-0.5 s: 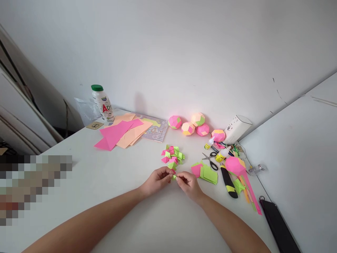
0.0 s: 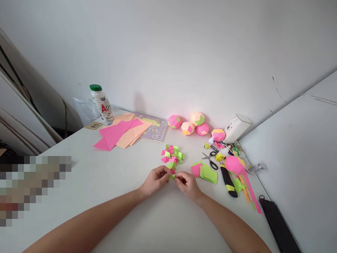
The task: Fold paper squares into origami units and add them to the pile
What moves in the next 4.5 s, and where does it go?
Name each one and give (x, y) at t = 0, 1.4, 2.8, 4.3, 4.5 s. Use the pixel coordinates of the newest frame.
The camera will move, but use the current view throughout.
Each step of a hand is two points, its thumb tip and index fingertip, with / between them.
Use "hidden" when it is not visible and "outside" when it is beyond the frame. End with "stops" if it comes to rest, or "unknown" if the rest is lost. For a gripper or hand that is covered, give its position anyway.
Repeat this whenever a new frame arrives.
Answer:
folded green origami unit: (172, 176) (166, 171) stops
left hand: (170, 173)/(170, 175) (175, 209)/(185, 185) (174, 208)/(184, 186) (176, 202)/(183, 203) (176, 202)/(184, 203)
right hand: (176, 179)/(175, 181) (197, 173)/(198, 168) (211, 174)/(207, 173) (202, 182)/(203, 179) (202, 182)/(203, 178)

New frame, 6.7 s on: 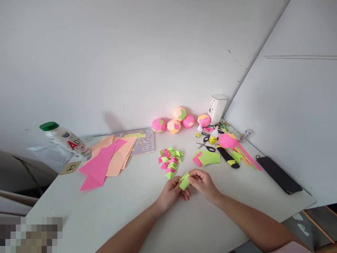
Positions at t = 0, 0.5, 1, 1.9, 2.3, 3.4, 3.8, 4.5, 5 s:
green paper square: (185, 181) (186, 183) (185, 178) (187, 187) (185, 182) (188, 190) (190, 190) (185, 181) (185, 179)
left hand: (187, 180)/(186, 186) (191, 186)/(189, 185) (186, 180)/(185, 176) (186, 181)/(188, 183) (184, 176)/(185, 180) (182, 178)/(181, 184) (182, 179)/(181, 185) (184, 177)/(186, 179) (183, 179)/(186, 183)
right hand: (190, 177)/(190, 180) (191, 181)/(195, 185) (190, 182)/(196, 186) (191, 181)/(192, 183) (192, 186)/(187, 180) (190, 181)/(195, 188) (191, 181)/(195, 188) (191, 185)/(187, 185) (191, 183)/(193, 186)

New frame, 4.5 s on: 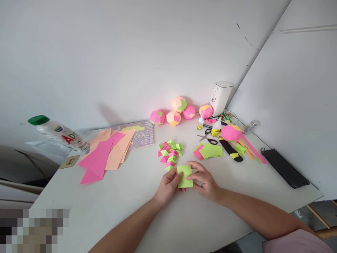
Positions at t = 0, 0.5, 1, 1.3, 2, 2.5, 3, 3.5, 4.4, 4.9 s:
left hand: (183, 173)/(186, 174) (183, 174)/(186, 178) (188, 179)/(189, 177) (188, 179)/(189, 178) (187, 178)/(189, 178) (189, 181)/(190, 179) (189, 180)/(190, 180) (189, 181)/(190, 182) (189, 181)/(190, 185) (188, 179)/(190, 186)
right hand: (191, 181)/(187, 180) (191, 178)/(194, 182) (192, 178)/(192, 180) (191, 178)/(192, 178) (190, 178)/(190, 177) (190, 176)/(191, 177) stops

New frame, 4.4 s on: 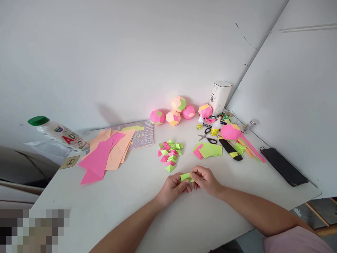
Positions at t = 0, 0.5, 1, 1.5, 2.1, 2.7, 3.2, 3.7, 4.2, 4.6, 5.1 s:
green paper square: (186, 177) (187, 175) (185, 173) (186, 173) (186, 176) (187, 176) (183, 173) (187, 176) (191, 170) (188, 171) (188, 172)
left hand: (189, 180)/(190, 184) (188, 178)/(190, 185) (187, 176)/(187, 183) (187, 176)/(187, 184) (191, 180)/(190, 180) (190, 181)/(191, 184) (187, 177)/(187, 179) (191, 182)/(192, 184) (181, 172)/(179, 176) (184, 174)/(183, 174) (187, 174)/(187, 178)
right hand: (191, 175)/(192, 178) (190, 176)/(191, 178) (189, 177)/(192, 180) (189, 177)/(193, 181) (189, 182)/(193, 182) (193, 185)/(193, 182) (194, 174)/(196, 174) (190, 181)/(192, 182) (193, 174)/(194, 175) (190, 175)/(192, 177) (190, 176)/(191, 177)

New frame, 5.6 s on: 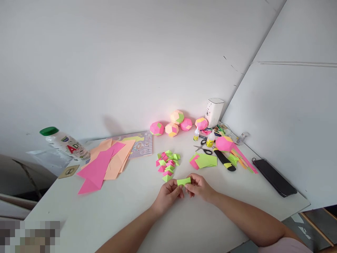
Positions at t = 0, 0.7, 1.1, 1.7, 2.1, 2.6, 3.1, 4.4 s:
left hand: (182, 185)/(183, 189) (182, 187)/(181, 182) (182, 187)/(182, 182) (181, 181)/(181, 187) (180, 181)/(181, 187) (183, 187)/(185, 191) stops
right hand: (185, 185)/(187, 185) (186, 184)/(184, 183) (185, 185)/(183, 183) (185, 191)/(187, 183) (184, 191)/(182, 192) (185, 186)/(187, 189) (185, 185)/(188, 190) (184, 186)/(188, 183)

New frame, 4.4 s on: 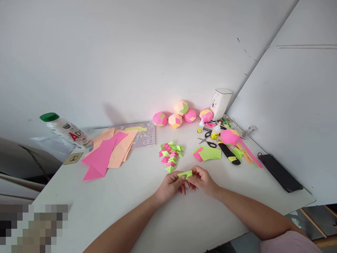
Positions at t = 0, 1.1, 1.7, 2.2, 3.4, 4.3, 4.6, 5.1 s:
left hand: (186, 176)/(188, 183) (189, 180)/(189, 186) (188, 179)/(187, 184) (188, 180)/(186, 185) (187, 179)/(184, 183) (188, 179)/(183, 185) (187, 178)/(182, 184) (186, 177)/(181, 183)
right hand: (188, 178)/(192, 175) (189, 177)/(193, 182) (191, 173)/(191, 179) stops

